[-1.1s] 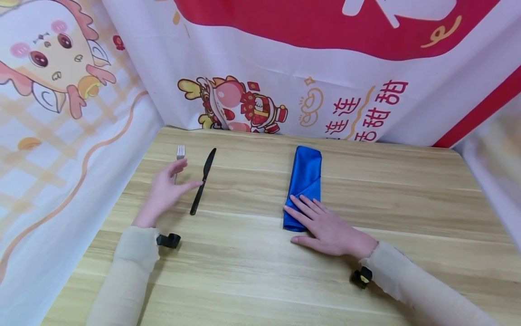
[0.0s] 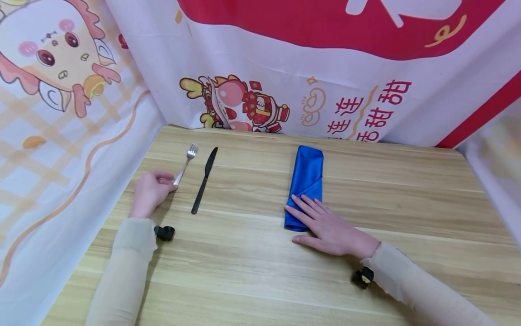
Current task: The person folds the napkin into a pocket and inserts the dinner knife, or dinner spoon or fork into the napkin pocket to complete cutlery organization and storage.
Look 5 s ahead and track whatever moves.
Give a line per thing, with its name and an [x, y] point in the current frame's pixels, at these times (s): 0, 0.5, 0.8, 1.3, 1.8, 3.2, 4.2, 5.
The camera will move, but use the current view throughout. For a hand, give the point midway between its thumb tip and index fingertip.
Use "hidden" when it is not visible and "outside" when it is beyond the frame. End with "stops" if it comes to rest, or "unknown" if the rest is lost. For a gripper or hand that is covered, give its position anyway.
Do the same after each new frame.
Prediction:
silver fork: [185, 166] [181, 163] [184, 153] [210, 144] [245, 147] [319, 177] [321, 159] [301, 171]
left hand: [173, 182] [173, 180] [177, 171] [202, 163] [237, 170] [305, 201] [311, 238] unknown

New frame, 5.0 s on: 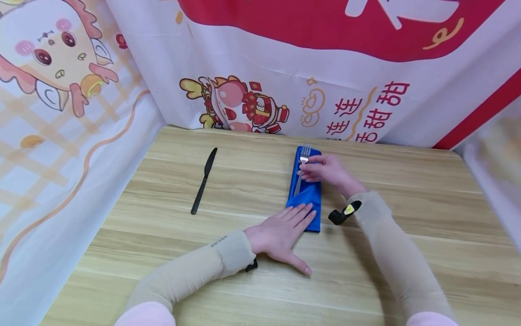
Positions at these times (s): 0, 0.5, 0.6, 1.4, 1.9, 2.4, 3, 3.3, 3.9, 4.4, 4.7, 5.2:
silver fork: [301, 171] [300, 179] [300, 181] [297, 185] stops
right hand: [297, 165] [297, 176] [296, 178] [294, 177] [298, 169] [308, 150] [307, 174] [294, 204] unknown

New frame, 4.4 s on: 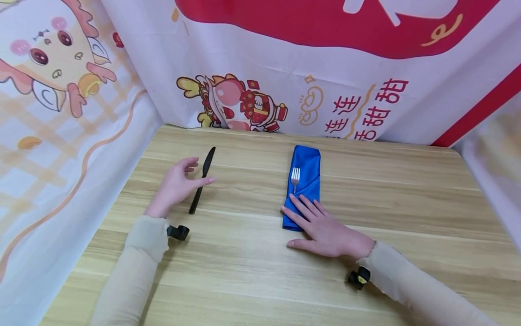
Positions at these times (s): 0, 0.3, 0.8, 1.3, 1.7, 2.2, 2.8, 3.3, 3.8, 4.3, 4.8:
dark dinner knife: [204, 177] [203, 180] [207, 180] [207, 181] [209, 171] [222, 163] [242, 162] [259, 162] [277, 164] [299, 172] [311, 176]
left hand: [202, 167] [201, 176] [200, 182] [200, 184] [203, 177] [215, 170] [237, 170] [253, 171] [271, 175] [292, 185] [303, 189]

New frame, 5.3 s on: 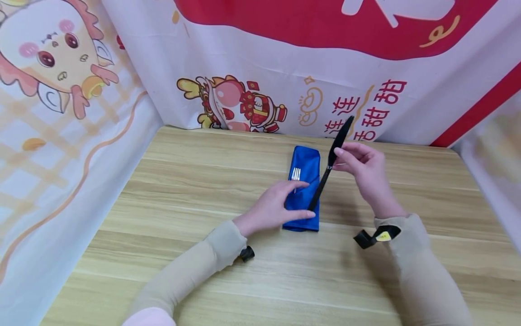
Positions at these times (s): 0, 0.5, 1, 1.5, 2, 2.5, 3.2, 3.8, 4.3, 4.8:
dark dinner knife: [330, 167] [351, 151] [341, 145] [324, 145] [320, 150] [315, 159] [313, 174] [310, 179] [308, 183] [305, 182]
left hand: [307, 197] [313, 224] [312, 236] [310, 240] [310, 240] [312, 236] stops
right hand: [332, 148] [354, 135] [344, 128] [326, 127] [319, 133] [315, 142] [311, 158] [308, 168] [306, 173] [303, 170]

